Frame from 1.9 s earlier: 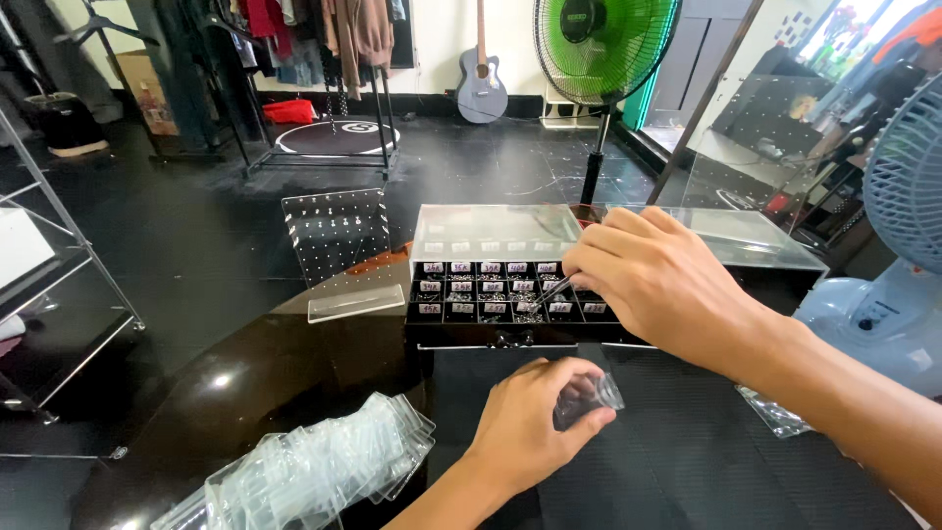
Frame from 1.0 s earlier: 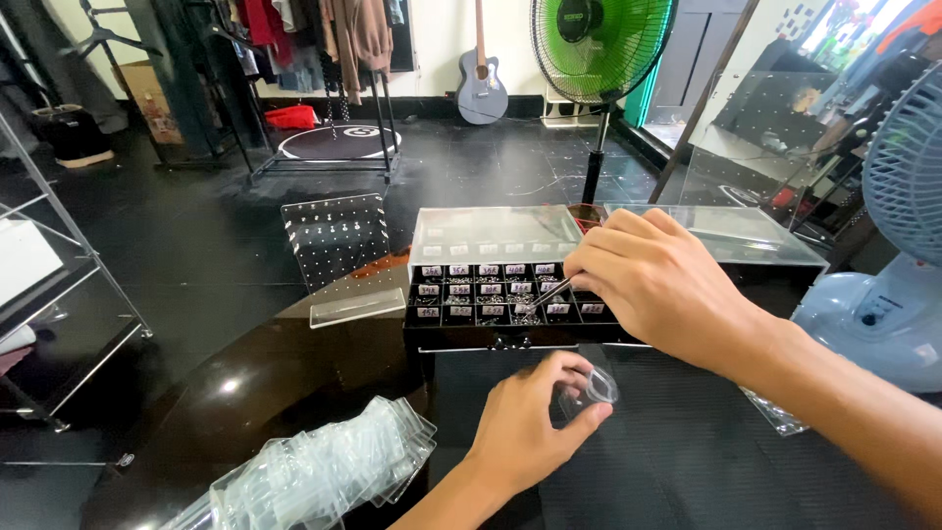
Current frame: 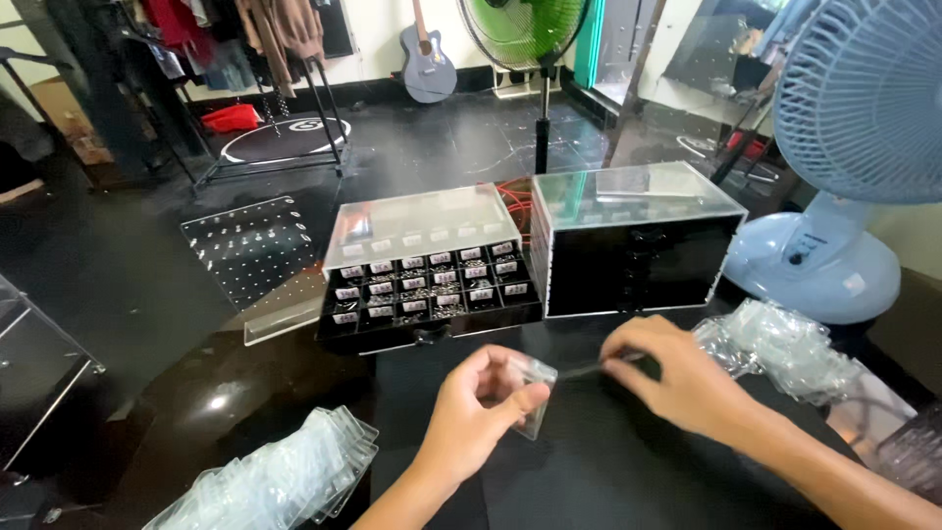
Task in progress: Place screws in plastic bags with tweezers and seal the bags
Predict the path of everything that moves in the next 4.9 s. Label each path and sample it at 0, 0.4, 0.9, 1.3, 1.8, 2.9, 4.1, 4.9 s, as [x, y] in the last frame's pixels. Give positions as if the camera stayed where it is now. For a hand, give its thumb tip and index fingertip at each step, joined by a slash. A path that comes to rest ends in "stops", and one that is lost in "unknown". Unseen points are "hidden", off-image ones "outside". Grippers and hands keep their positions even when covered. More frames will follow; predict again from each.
small clear zip bag: [531, 396] [563, 414] [580, 418] [606, 401] [761, 323] hidden hidden hidden
small clear zip bag: hidden hidden hidden hidden hidden [322, 419] [595, 446] [576, 419]
left hand: [544, 387]/[525, 371] [583, 416]/[545, 412] [572, 400]/[565, 406] [582, 424]/[569, 418] [589, 470]/[587, 473] [322, 397]/[327, 400] [566, 409]/[568, 430] [588, 429]/[589, 386]
right hand: [607, 362]/[604, 361] [574, 385]/[574, 397] [574, 393]/[577, 404] [608, 371]/[613, 380] [764, 308]/[759, 279] [641, 411]/[659, 422] [588, 429]/[610, 453] [588, 407]/[600, 421]

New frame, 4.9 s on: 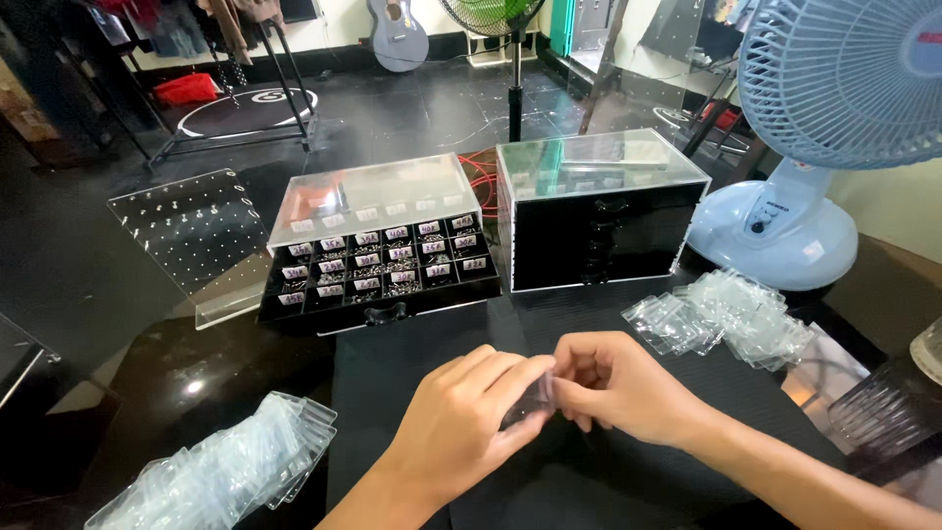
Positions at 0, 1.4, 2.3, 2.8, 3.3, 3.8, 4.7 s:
metal tweezers: hidden [407, 262] [544, 283] [559, 347] [556, 360] stops
small clear zip bag: [533, 399] [483, 362] [490, 361] [499, 386] [545, 407] [568, 403] hidden
left hand: [544, 409]/[544, 366] [497, 378]/[492, 328] [518, 368]/[507, 325] [518, 365]/[497, 375] [538, 388]/[526, 403] [534, 383]/[528, 409] [295, 426]/[292, 423]
right hand: [545, 387]/[557, 400] [446, 248]/[455, 258] [581, 273]/[574, 286] [571, 350]/[569, 349] [547, 374]/[551, 385] [558, 363]/[562, 373] [627, 344]/[643, 351]

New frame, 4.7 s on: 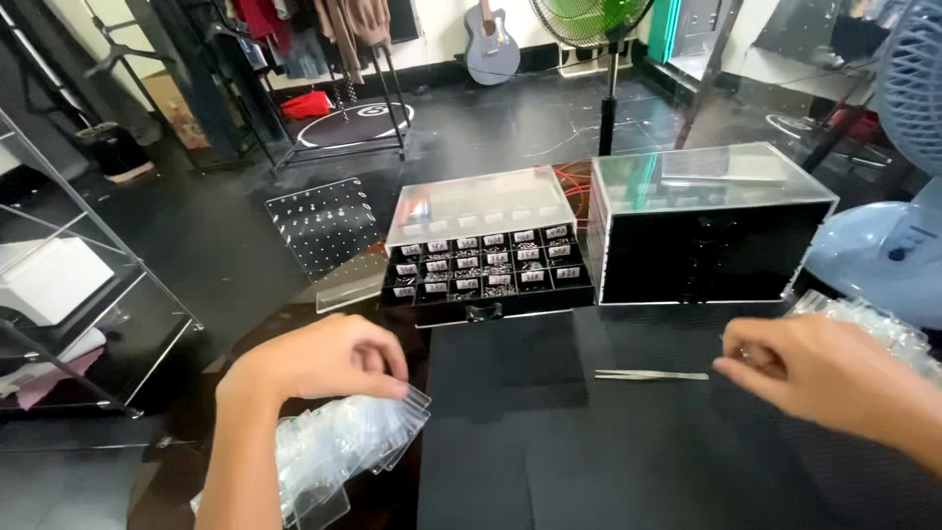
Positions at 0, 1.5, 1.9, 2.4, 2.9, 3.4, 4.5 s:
small clear zip bag: hidden [376, 373] [324, 304] [616, 441] [626, 439] [619, 441] [586, 382]
left hand: [408, 400]/[404, 398] [374, 339]/[370, 353] [324, 282]/[334, 294] [651, 405]/[636, 410] [601, 389]/[629, 413] [614, 409]/[631, 422] [603, 393]/[605, 357]
right hand: [730, 365]/[749, 375] [716, 381]/[730, 390] [712, 378]/[723, 388] [642, 411]/[648, 440] [649, 423]/[659, 440] [639, 415]/[633, 434] [659, 380]/[655, 370]

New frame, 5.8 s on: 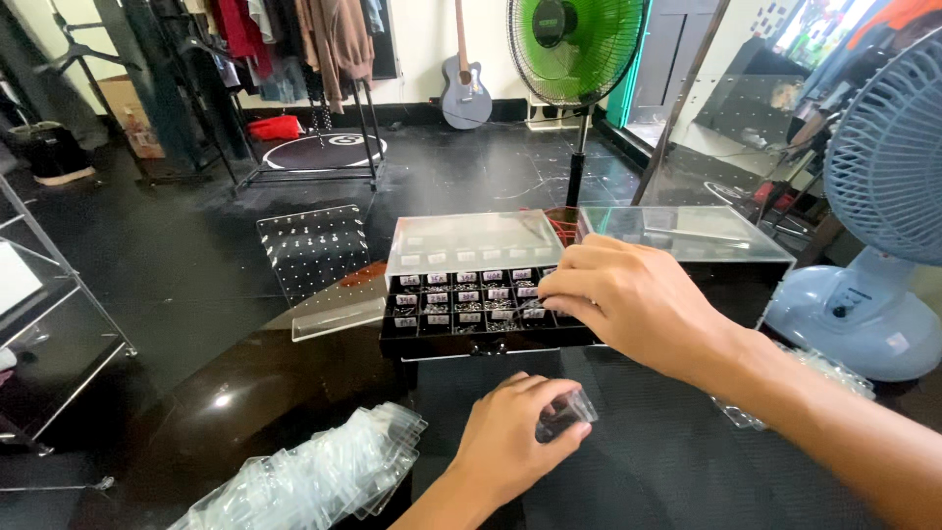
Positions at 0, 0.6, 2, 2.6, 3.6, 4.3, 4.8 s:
metal tweezers: [533, 303] [527, 301] [550, 295] [668, 372] [672, 399] stops
small clear zip bag: [565, 414] [564, 409] [559, 406] [583, 430] [614, 460] [617, 455] [618, 444]
left hand: [585, 428]/[576, 394] [581, 426]/[574, 389] [583, 418]/[576, 383] [611, 439]/[580, 416] [611, 431]/[596, 442] [607, 424]/[598, 436] [625, 451]/[610, 439]
right hand: [549, 300]/[550, 303] [542, 286]/[547, 296] [568, 291]/[565, 298] [664, 381]/[658, 377] [615, 427]/[618, 437] [613, 431]/[620, 441] [621, 416]/[623, 435]

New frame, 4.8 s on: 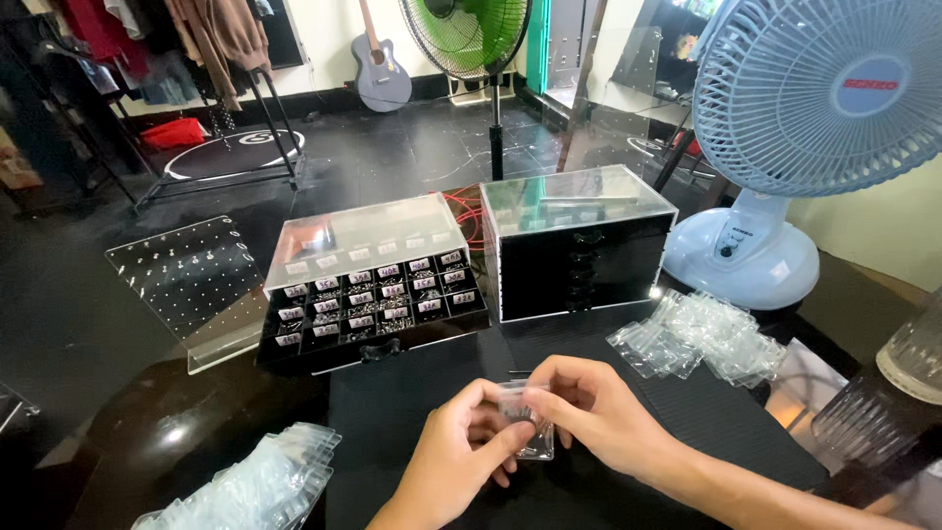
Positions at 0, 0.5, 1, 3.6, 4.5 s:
small clear zip bag: [527, 421] [529, 413] [548, 391] hidden hidden
small clear zip bag: hidden hidden hidden [187, 352] [499, 455]
left hand: [534, 427]/[522, 417] [535, 440]/[527, 454] [543, 439]/[526, 486] [166, 336]/[198, 327] [497, 416]/[523, 421]
right hand: [525, 393]/[530, 411] [528, 392]/[534, 409] [546, 366]/[553, 382] outside [517, 427]/[529, 454]

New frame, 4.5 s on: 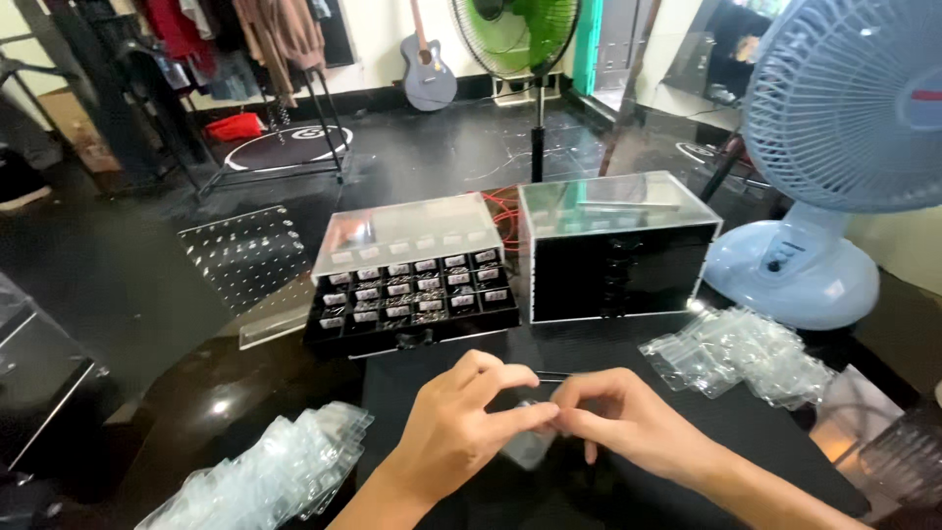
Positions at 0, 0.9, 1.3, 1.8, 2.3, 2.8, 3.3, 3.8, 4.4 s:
metal tweezers: [556, 377] [556, 377] [556, 377] [556, 377] [578, 346] [428, 288] [425, 286] [441, 286] [553, 353]
small clear zip bag: [530, 437] [553, 410] [541, 414] [528, 403] [492, 369] [506, 380] [504, 379] [500, 379] [507, 386]
left hand: [530, 400]/[556, 406] [529, 404]/[538, 424] [548, 413]/[554, 430] [550, 408]/[541, 375] [520, 380]/[505, 349] [529, 394]/[518, 359] [526, 394]/[516, 358] [524, 392]/[511, 360] [536, 399]/[517, 366]
right hand: [548, 414]/[559, 440] [564, 409]/[576, 428] [560, 426]/[547, 431] [573, 370]/[571, 372] [603, 353]/[602, 350] [463, 275]/[468, 276] [451, 267]/[459, 275] [465, 267]/[472, 277] [578, 339]/[573, 342]

